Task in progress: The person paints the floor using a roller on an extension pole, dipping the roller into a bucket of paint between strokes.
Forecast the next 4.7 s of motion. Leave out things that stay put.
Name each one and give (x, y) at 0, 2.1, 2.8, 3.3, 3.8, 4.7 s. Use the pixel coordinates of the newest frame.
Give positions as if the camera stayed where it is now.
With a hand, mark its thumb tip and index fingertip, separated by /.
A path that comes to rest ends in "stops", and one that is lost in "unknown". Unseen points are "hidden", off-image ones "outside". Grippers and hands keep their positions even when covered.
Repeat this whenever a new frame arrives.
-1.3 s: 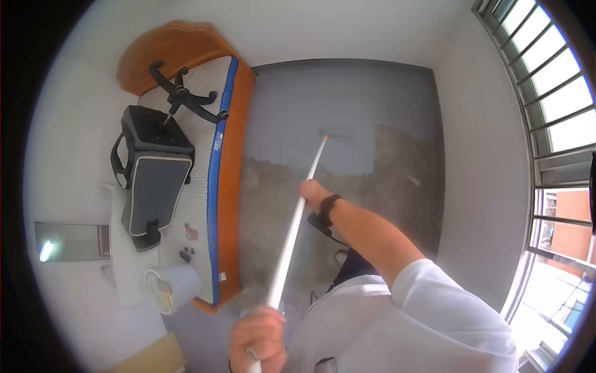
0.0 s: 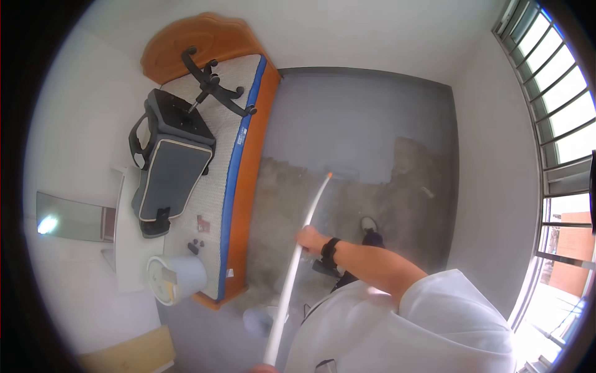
paint roller on white extension pole: hidden (274, 144) (274, 208) (290, 143) (365, 222) (471, 184)

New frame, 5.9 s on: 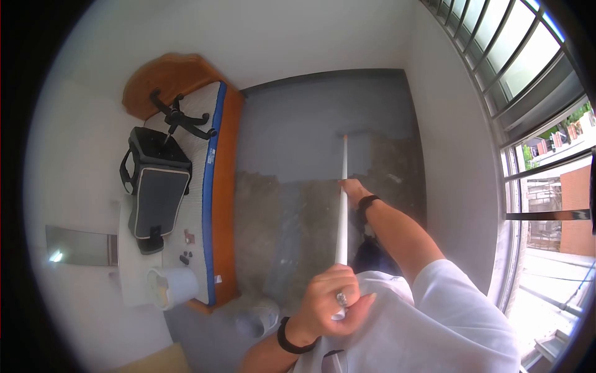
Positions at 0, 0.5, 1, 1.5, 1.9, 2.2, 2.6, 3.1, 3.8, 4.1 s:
paint roller on white extension pole: (345, 175) (340, 192) (365, 152) (345, 235) outside outside hidden hidden outside outside
left hand: (354, 296)/(344, 305) outside (368, 262)/(361, 261) outside unknown
right hand: (336, 189)/(337, 190) (330, 212)/(329, 217) (351, 167)/(348, 171) (335, 225)/(333, 223) (257, 337)/(262, 340) outside unknown

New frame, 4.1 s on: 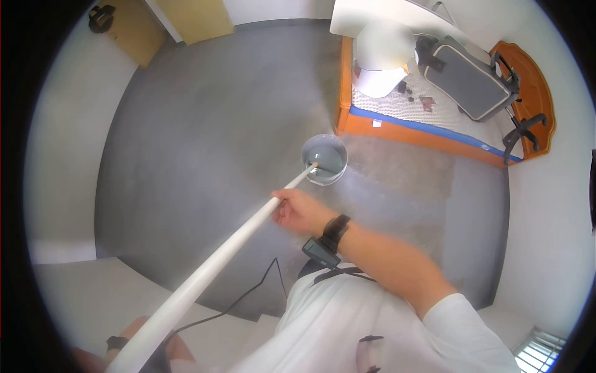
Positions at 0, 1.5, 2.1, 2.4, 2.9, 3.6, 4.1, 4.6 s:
paint roller on white extension pole: (289, 187) hidden (296, 216) hidden hidden (512, 340) (505, 346) (463, 342)

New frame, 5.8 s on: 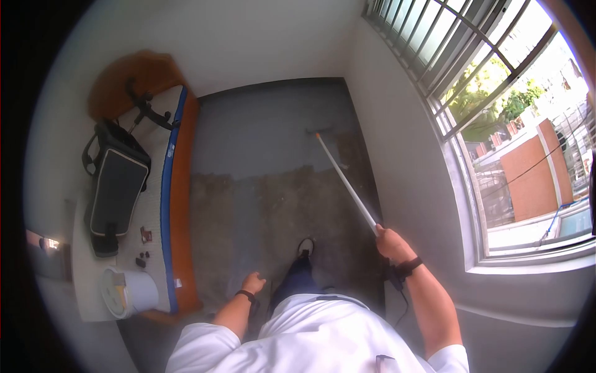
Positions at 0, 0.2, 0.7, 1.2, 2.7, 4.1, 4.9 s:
paint roller on white extension pole: (345, 181) (348, 193) (341, 182) (341, 184) (344, 189) (329, 203) (324, 236)
left hand: (266, 280)/(258, 272) (274, 272)/(267, 266) (275, 275)/(269, 269) (275, 282)/(268, 277) (265, 279)/(259, 275) (260, 283)/(255, 280) (258, 298)/(253, 295)
right hand: (383, 237)/(379, 224) (389, 263)/(387, 250) (375, 237)/(374, 231) (376, 244)/(373, 237) (381, 258)/(380, 243) (368, 271)/(366, 254) (369, 311)/(369, 295)

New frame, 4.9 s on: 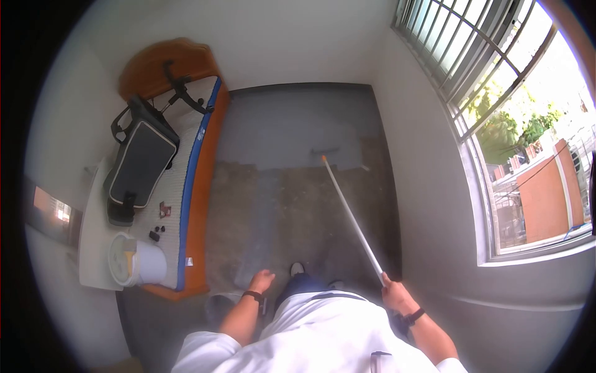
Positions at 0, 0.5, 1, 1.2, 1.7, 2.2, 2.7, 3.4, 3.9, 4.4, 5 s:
paint roller on white extension pole: (349, 211) (318, 164) (332, 218) (340, 227) (321, 183) (322, 212) (330, 225) (309, 193) (324, 231) (288, 175) (318, 230)
left hand: (273, 275)/(269, 273) (239, 289)/(236, 290) (258, 262)/(254, 259) (271, 265)/(266, 260) (249, 305)/(246, 304) (255, 302)/(252, 301) (265, 285)/(261, 283) (255, 318)/(254, 320) (265, 291)/(261, 289) (245, 319)/(244, 320) (253, 290)/(248, 287)
right hand: (387, 288)/(387, 273) (349, 216)/(349, 206) (377, 311)/(378, 294) (388, 321)/(388, 304) (364, 239)/(362, 226) (369, 286)/(369, 269) (381, 301)/(379, 283) (355, 251)/(350, 238) (381, 309)/(378, 292) (333, 221)/(328, 207) (384, 308)/(378, 291)

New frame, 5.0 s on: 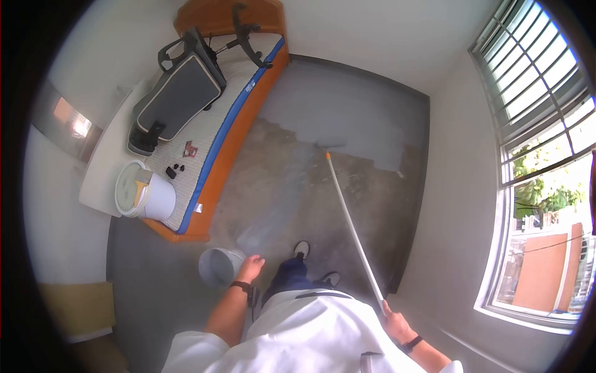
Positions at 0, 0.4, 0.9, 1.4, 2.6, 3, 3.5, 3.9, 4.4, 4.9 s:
paint roller on white extension pole: (351, 224) (341, 177) (323, 154) (339, 208) (329, 176) (344, 191) (332, 174) (324, 158) (375, 174) (465, 209)
left hand: (262, 260)/(257, 255) (255, 277)/(251, 276) (238, 257)/(235, 257) (258, 262)/(255, 260) (249, 224)/(245, 221) (345, 274)/(350, 245) (339, 257)/(341, 249) (315, 255)/(312, 253) (346, 304)/(340, 300) (461, 301)/(464, 296)
right hand: (385, 319)/(386, 301) (373, 250)/(373, 234) (351, 222)/(351, 206) (380, 297)/(379, 279) (376, 264)/(377, 241) (347, 232)/(342, 238) (317, 184)/(314, 191) (308, 174)/(308, 180) (348, 191)/(348, 197) (441, 225)/(441, 228)

